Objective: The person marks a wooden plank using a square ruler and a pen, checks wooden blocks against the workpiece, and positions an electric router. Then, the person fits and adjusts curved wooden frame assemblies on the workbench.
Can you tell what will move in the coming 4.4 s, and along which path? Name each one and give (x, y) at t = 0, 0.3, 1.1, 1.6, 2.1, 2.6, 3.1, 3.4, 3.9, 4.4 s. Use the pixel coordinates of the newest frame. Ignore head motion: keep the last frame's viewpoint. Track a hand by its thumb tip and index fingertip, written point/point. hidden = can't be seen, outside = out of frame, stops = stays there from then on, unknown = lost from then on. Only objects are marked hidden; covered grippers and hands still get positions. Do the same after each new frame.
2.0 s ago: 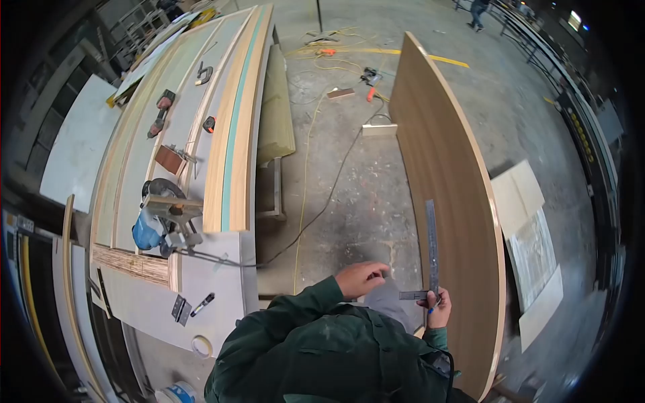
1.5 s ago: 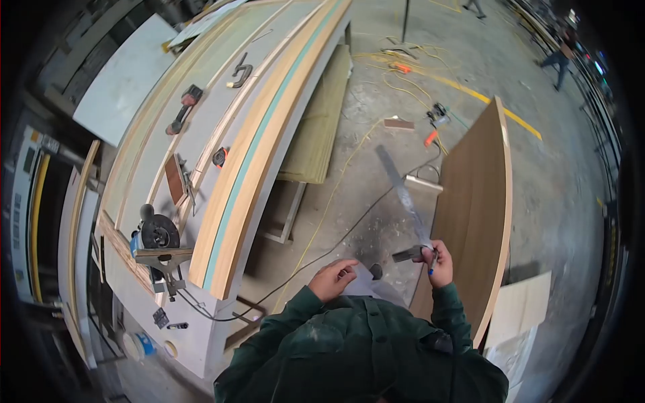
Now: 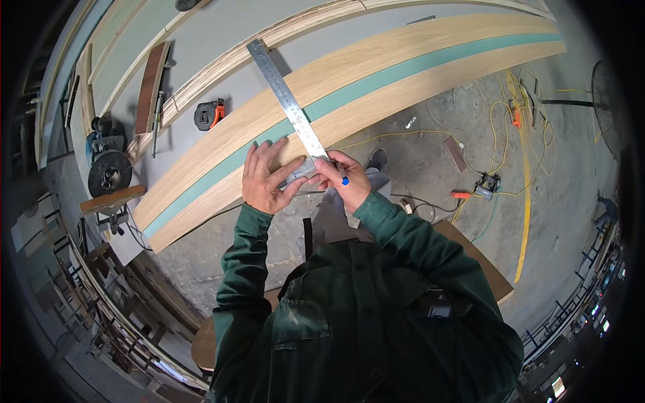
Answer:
metal square ruler: (293, 113) (294, 113) (293, 111) (292, 109) (291, 108) (307, 104) (343, 90) (343, 89) (342, 88) (375, 91)
blue pen: (341, 174) (351, 186) (379, 173) (351, 169) (346, 176) (398, 198) (415, 189) (419, 181) (410, 148) (403, 137)
left hand: (304, 180)/(302, 160) (304, 179)/(302, 160) (303, 180)/(302, 159) (303, 179)/(301, 159) (303, 179)/(302, 159) (313, 173)/(315, 153) (347, 157)/(350, 136) stops
right hand: (320, 160)/(315, 159) (333, 174)/(329, 165) (362, 165)/(362, 151) (339, 162)/(337, 151) (337, 166)/(334, 157) (387, 193)/(389, 184) (407, 183)/(408, 173) (409, 175)/(410, 164) (397, 142)/(399, 129) (392, 130)/(391, 120)

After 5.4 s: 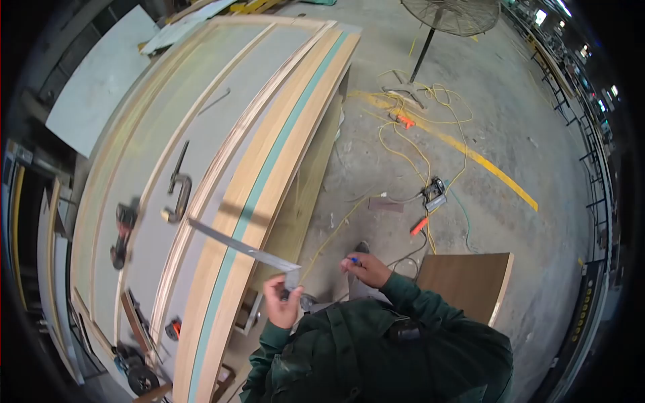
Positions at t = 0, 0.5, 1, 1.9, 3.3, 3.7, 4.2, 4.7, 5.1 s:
metal square ruler: (257, 255) (336, 174) (334, 128) (309, 134) (309, 130) stops
blue pen: (354, 261) (411, 177) (382, 86) hidden (361, 68) (359, 56) stops
left hand: (302, 290)/(283, 279) (391, 191)/(383, 179) (370, 105)/(360, 96) (354, 82)/(340, 70) (344, 87)/(339, 75) stops
right hand: (345, 266)/(344, 270) (401, 178)/(400, 183) (372, 85)/(369, 91) (352, 77)/(352, 82) (353, 68)/(351, 75) (356, 57)/(352, 55) stops

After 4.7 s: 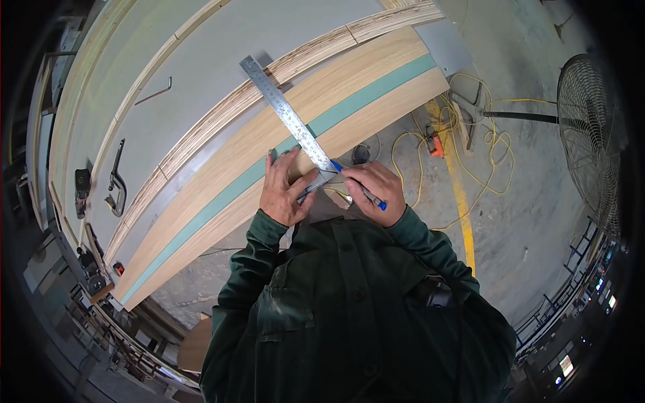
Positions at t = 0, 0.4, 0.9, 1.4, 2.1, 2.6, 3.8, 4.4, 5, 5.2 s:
metal square ruler: (296, 125) (296, 125) (347, 99) (339, 102) (339, 98) (340, 99) (202, 112) stops
blue pen: (359, 185) (358, 185) (417, 176) (418, 168) (415, 160) (408, 158) hidden hidden (181, 370) (170, 374)
left hand: (308, 195)/(314, 172) (308, 195)/(315, 172) (347, 169)/(357, 147) (353, 169)/(357, 149) (354, 165)/(358, 143) (352, 166)/(358, 144) (301, 213)/(293, 205) (253, 315)/(257, 302) (229, 382)/(220, 370) (196, 371)/(187, 362)
right hand: (353, 181)/(350, 171) (351, 177)/(347, 170) (412, 168)/(410, 163) (411, 162)/(411, 155) (409, 153)/(407, 146) (403, 149)/(401, 144) (359, 209)/(365, 202) (238, 288)/(248, 281) (190, 374)/(195, 376) (174, 376)/(180, 380)

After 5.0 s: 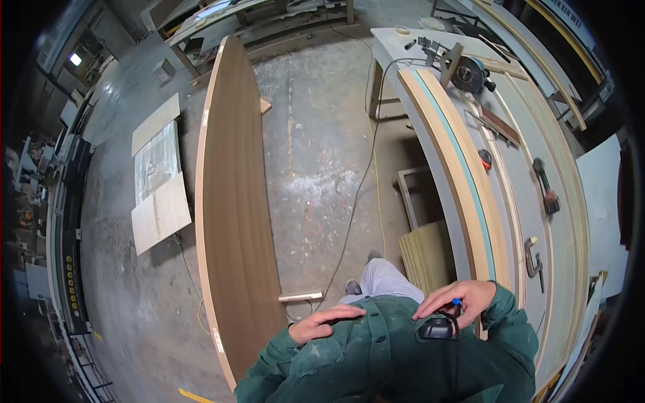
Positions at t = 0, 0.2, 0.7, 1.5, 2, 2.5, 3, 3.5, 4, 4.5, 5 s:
blue pen: (456, 303) (448, 234) (429, 115) (412, 86) (407, 85) (403, 81) (400, 32) (389, 36) (369, 45) (356, 52) (285, 34)
blue striped cloth mask: hidden hidden hidden hidden hidden hidden (370, 42) (362, 42) (339, 53) (314, 48) (261, 32)
left hand: (333, 330)/(359, 314) (373, 254)/(393, 237) (394, 144)/(413, 145) (368, 96)/(385, 107) (360, 97)/(382, 103) (358, 97)/(376, 102) (351, 102)/(363, 109) (342, 48)/(358, 52) (336, 59)/(337, 50) (286, 46)/(286, 48) (265, 29)/(265, 29)
right hand: (450, 333)/(423, 316) (449, 256)/(425, 253) (435, 114)/(428, 118) (391, 89)/(395, 88) (388, 89)/(395, 89) (385, 87)/(390, 85) (387, 38)/(385, 37) (376, 38)/(376, 37) (358, 45)/(364, 34) (359, 57)/(344, 50) (277, 39)/(278, 33)

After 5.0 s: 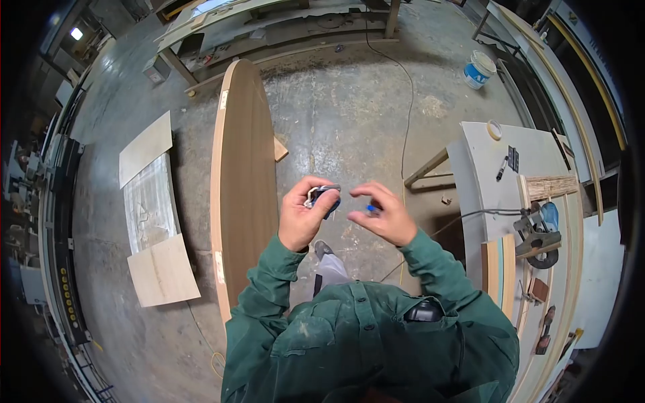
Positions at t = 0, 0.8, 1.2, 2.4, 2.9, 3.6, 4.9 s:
blue pen: (373, 209) (339, 73) (353, 26) outside outside hidden hidden
blue striped cloth mask: (324, 197) (309, 51) outside hidden hidden hidden hidden
left hand: (334, 193)/(332, 187) (288, 31)/(283, 32) outside outside outside outside unknown
right hand: (354, 215)/(356, 192) (328, 56)/(327, 53) (344, 16)/(342, 18) outside outside outside unknown

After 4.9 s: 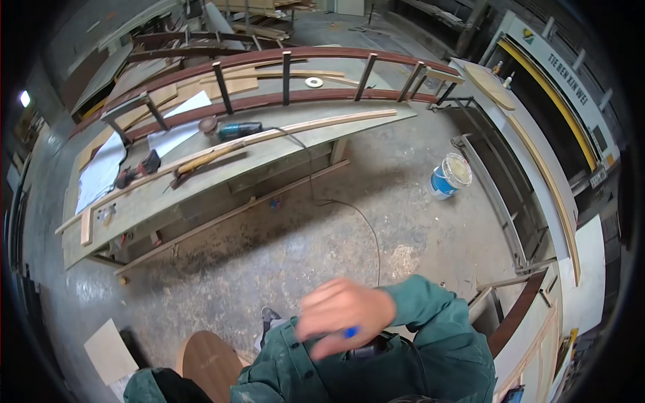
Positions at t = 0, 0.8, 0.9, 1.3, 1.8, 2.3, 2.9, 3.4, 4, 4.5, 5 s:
small pale wooden block: (87, 227) (87, 227) (87, 227) (87, 227) (87, 227) (87, 227) (88, 218) (100, 193) (172, 252) (257, 298) outside

